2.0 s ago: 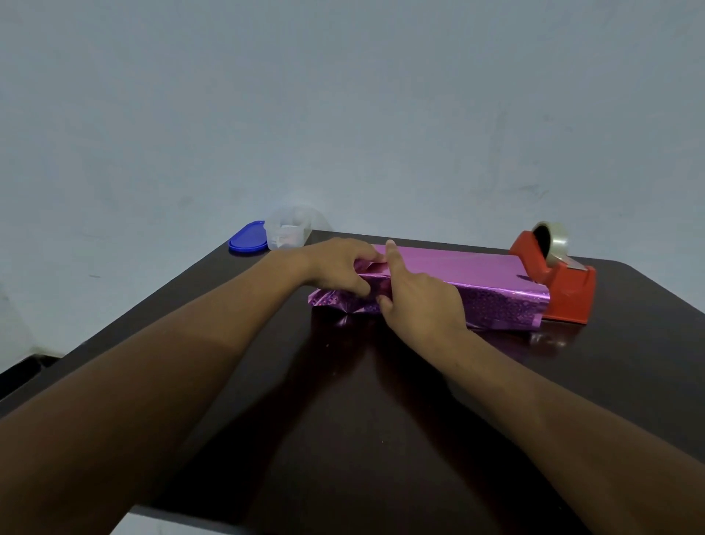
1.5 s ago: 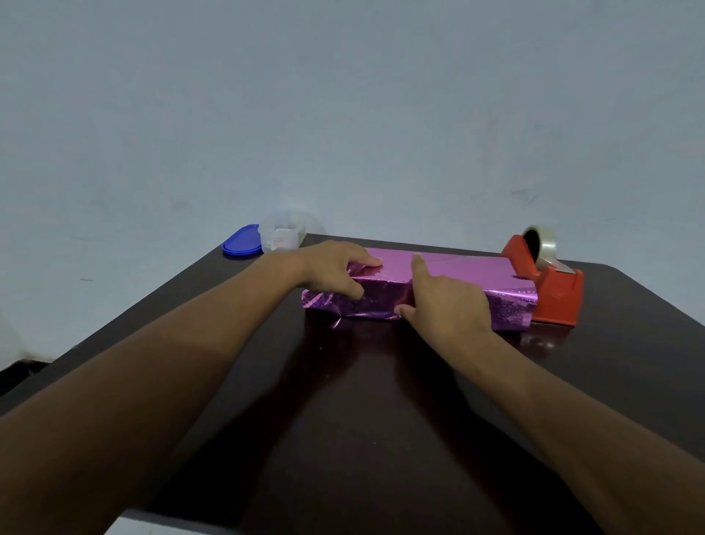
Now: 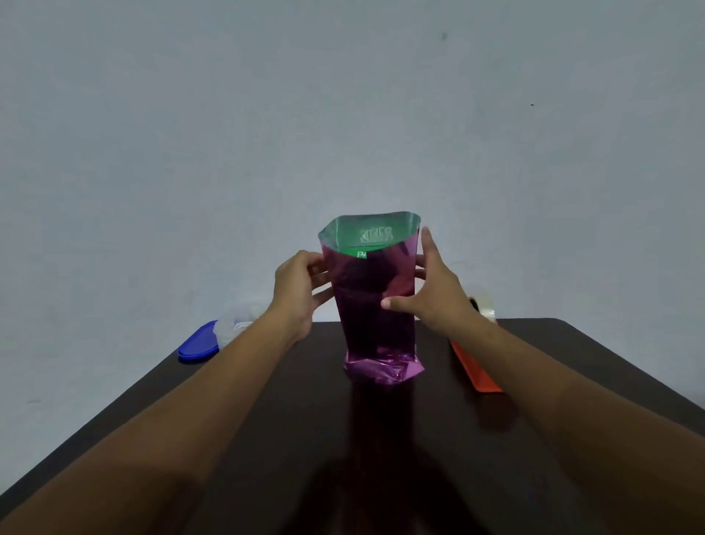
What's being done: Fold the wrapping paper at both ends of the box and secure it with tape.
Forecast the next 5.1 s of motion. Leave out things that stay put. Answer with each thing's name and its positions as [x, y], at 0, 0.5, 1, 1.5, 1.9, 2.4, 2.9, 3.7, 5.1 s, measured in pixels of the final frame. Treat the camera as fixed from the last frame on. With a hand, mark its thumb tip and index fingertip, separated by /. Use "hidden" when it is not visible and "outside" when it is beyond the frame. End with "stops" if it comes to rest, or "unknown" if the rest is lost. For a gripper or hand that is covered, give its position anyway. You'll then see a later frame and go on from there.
box in shiny purple wrapping paper: [374, 300] [382, 307] [373, 320] stops
piece of clear tape: hidden hidden hidden hidden hidden hidden hidden [499, 329] [505, 350]
left hand: [320, 264]/[330, 262] [347, 280]/[355, 273] [372, 289]/[369, 257] [376, 300]/[370, 257] [350, 283]/[352, 264] [372, 296]/[366, 259] [375, 296]/[369, 263] [366, 294]/[368, 265] [368, 293]/[369, 267]
right hand: [380, 305]/[424, 229] [388, 325]/[406, 270] [387, 314]/[393, 274] [352, 276]/[385, 256] [361, 279]/[394, 252] [404, 257]/[423, 257] [475, 327]/[497, 343] [499, 325]/[497, 332] [513, 350]/[507, 358]

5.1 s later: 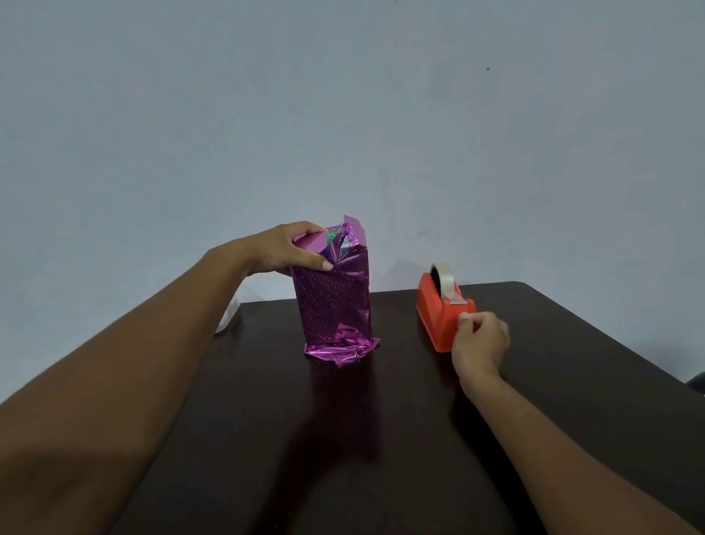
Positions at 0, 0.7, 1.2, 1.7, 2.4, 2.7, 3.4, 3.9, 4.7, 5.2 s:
piece of clear tape: [463, 312] [317, 223] [320, 229] hidden hidden hidden hidden hidden hidden hidden
left hand: [328, 266]/[330, 240] [329, 269]/[328, 238] [331, 267]/[328, 240] [328, 271]/[329, 243] [329, 269]/[327, 239] [330, 267]/[329, 238] [323, 200]/[324, 221] [357, 201]/[336, 221] [326, 211]/[336, 198] [335, 222]/[352, 230]
right hand: [469, 312]/[464, 320] [309, 217]/[304, 160] [317, 222]/[307, 189] [313, 232]/[319, 210] [323, 234]/[347, 216] [340, 231]/[356, 202] [328, 279]/[352, 223] [336, 276]/[355, 224] [346, 270]/[344, 229] [353, 265]/[340, 232]

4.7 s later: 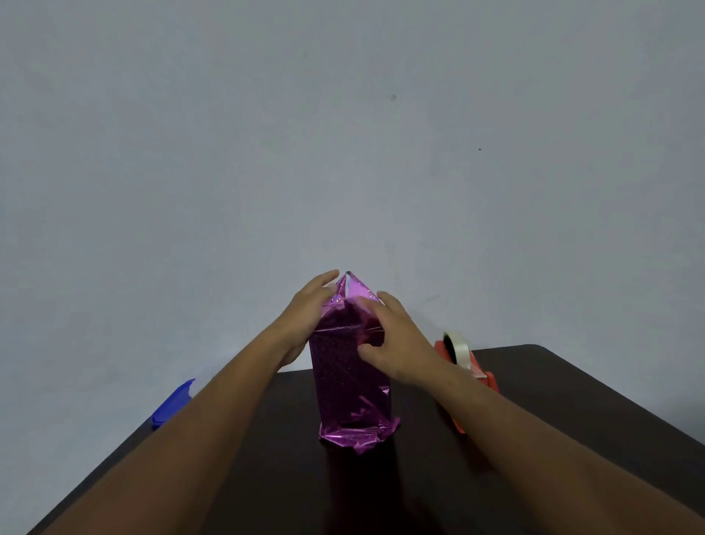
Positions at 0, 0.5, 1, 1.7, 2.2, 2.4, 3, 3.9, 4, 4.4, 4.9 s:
piece of clear tape: hidden hidden hidden hidden hidden [472, 373] [479, 384] [349, 303] [348, 304] hidden hidden
left hand: [337, 287]/[345, 273] [345, 298]/[362, 303] [367, 322]/[355, 308] [366, 329]/[347, 315] [366, 328]/[348, 314] stops
right hand: [359, 347]/[354, 304] [365, 341]/[351, 307] [419, 336]/[412, 318] [467, 364]/[482, 377] [467, 363]/[482, 366] [473, 376]/[483, 385] [483, 397]/[477, 405] [350, 308]/[343, 261] [344, 307]/[337, 268] [335, 313]/[350, 302] [360, 303]/[388, 298]

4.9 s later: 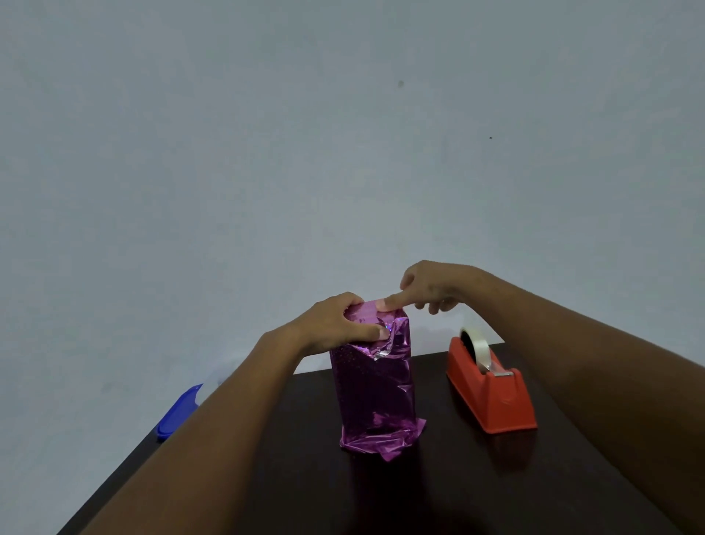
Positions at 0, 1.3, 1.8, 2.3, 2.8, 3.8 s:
left hand: [386, 331]/[369, 313] [363, 286]/[367, 303] [356, 296]/[354, 300] [347, 305]/[348, 319] [357, 305]/[348, 305] [372, 306]/[365, 319]
right hand: [377, 302]/[404, 296] [382, 299]/[389, 298] [386, 293]/[394, 308] [387, 297]/[394, 311] [383, 303]/[384, 291] [381, 308]/[391, 295]

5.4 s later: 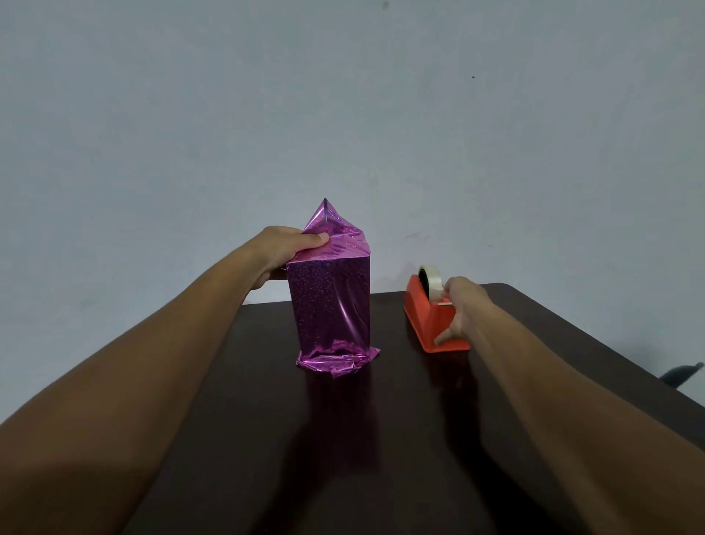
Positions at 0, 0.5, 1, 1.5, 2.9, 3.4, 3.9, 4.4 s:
piece of clear tape: hidden [447, 307] [449, 311] [450, 310] [349, 224] [330, 233] hidden hidden
right hand: [440, 289]/[441, 293] [446, 307]/[442, 319] [451, 309]/[443, 326] [452, 309]/[443, 325] [352, 219]/[348, 223] [328, 232]/[348, 235] [339, 240]/[363, 239] [353, 237]/[383, 239]

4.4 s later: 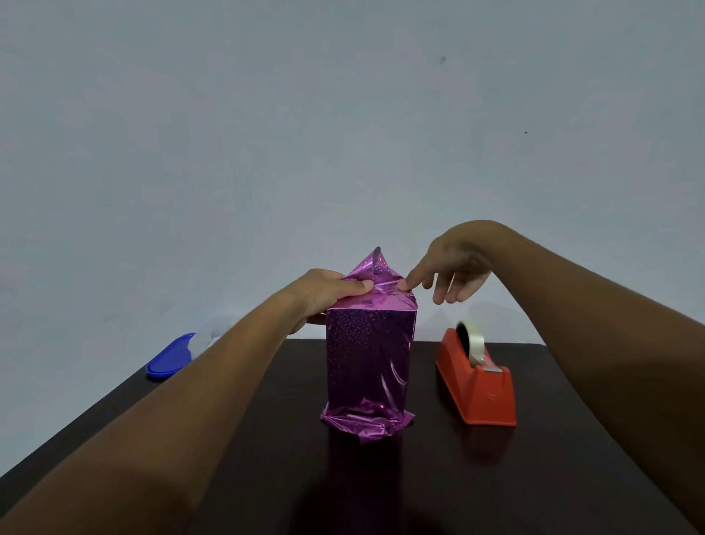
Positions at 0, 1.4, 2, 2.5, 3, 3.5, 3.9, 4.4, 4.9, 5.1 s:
box in shiny purple wrapping paper: [369, 354] [371, 349] [372, 351] [374, 354] [377, 356] [373, 356] [350, 362] [348, 372] stops
piece of clear tape: hidden [490, 367] [490, 374] [426, 289] [365, 299] hidden hidden hidden hidden hidden
left hand: [373, 284]/[366, 293] [373, 283]/[369, 284] [373, 283]/[361, 287] [375, 292]/[369, 288] [372, 293]/[367, 294] [381, 291]/[370, 292] [354, 280]/[352, 271] [365, 234]/[358, 259] [355, 261]/[349, 279] [354, 253]/[349, 275]
right hand: [398, 287]/[428, 292] [486, 368]/[494, 382] [490, 374]/[492, 391] [430, 284]/[424, 286] [362, 301]/[367, 244] [361, 306]/[407, 275] [342, 304]/[375, 297] [366, 322]/[376, 298] [359, 277]/[372, 292] [369, 272]/[389, 292]

